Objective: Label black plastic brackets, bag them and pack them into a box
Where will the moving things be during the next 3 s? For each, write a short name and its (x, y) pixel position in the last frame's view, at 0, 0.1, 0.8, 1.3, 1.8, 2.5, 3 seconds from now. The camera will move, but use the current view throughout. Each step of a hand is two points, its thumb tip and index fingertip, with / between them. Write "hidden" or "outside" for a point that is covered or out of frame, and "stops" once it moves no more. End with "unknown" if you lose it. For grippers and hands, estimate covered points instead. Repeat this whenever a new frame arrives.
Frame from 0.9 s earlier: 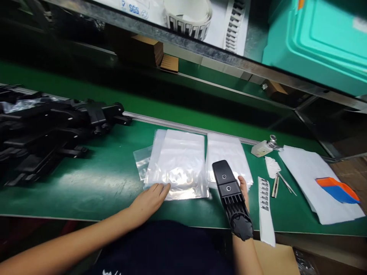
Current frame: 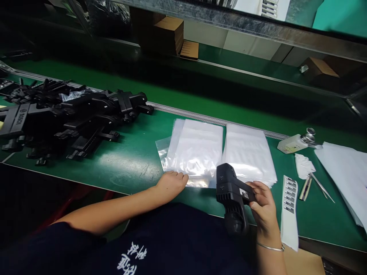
black plastic bracket: (234, 195) (231, 196) (213, 200) (220, 173) (218, 174) (204, 164) (203, 182)
clear plastic bag: (195, 160) (196, 161) (195, 163) (188, 166) (189, 168) (199, 166) (216, 199)
left hand: (180, 179)/(182, 183) (184, 176)/(183, 180) (194, 180)/(194, 182) (193, 184)/(199, 179) (203, 171)/(208, 168) (218, 196)/(225, 195) (195, 185)/(206, 175)
right hand: (249, 201)/(253, 184) (247, 202)/(251, 185) (230, 202)/(230, 187) (229, 187)/(233, 181) (229, 186)/(233, 182) (214, 179)/(213, 172) (205, 192)/(191, 186)

